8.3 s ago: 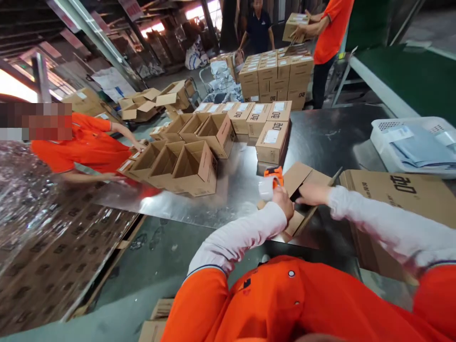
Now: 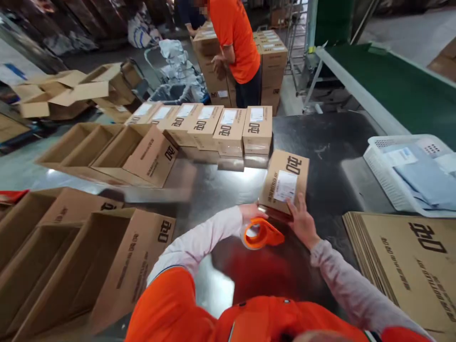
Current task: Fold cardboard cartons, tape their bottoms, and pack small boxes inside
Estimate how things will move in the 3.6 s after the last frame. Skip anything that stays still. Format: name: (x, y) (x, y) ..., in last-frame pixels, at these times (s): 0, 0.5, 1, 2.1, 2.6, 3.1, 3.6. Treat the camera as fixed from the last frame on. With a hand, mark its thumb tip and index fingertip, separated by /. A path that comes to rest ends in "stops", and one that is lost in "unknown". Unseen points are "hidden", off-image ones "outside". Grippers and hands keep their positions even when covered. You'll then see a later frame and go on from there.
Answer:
orange tape dispenser: (261, 234) (273, 252) hidden (309, 254) (248, 293) (272, 310) (244, 304)
sealed carton with white label: (284, 183) (284, 126) (354, 151) stops
open brown cardboard carton: (410, 266) (410, 266) (439, 287) (410, 336) outside outside (313, 304)
left hand: (268, 212)/(270, 205) (274, 233)/(276, 224) unknown
right hand: (288, 215)/(284, 194) (287, 148)/(285, 134) outside outside (293, 310)/(298, 274) outside outside/(274, 320)

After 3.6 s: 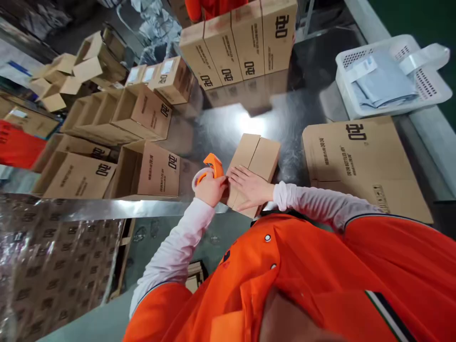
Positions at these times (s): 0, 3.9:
orange tape dispenser: (208, 171) (234, 216)
left hand: (225, 185)/(225, 179) (233, 216)/(225, 207)

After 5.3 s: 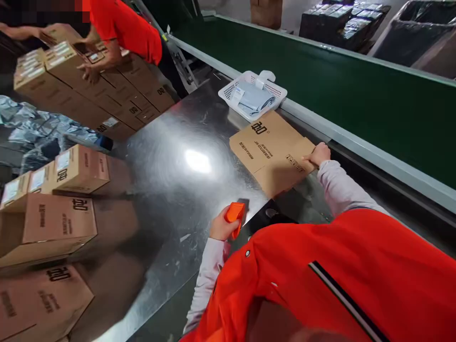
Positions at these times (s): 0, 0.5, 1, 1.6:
orange tape dispenser: (236, 216) (197, 227) (145, 242) (162, 245)
open brown cardboard carton: (274, 152) (214, 201) (190, 224) (195, 220)
left hand: (236, 221)/(229, 206) (196, 204)/(189, 207) (168, 238)/(169, 235) (190, 232)/(189, 232)
right hand: (297, 153)/(313, 151) (231, 231)/(230, 227) (180, 212)/(169, 188) (214, 238)/(203, 218)

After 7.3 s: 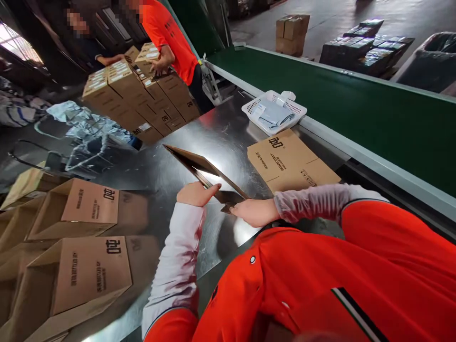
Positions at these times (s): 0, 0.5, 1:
open brown cardboard carton: (207, 178) (212, 205) (225, 203)
left hand: (215, 184)/(207, 192) (189, 226)/(187, 227) (212, 221)/(205, 223)

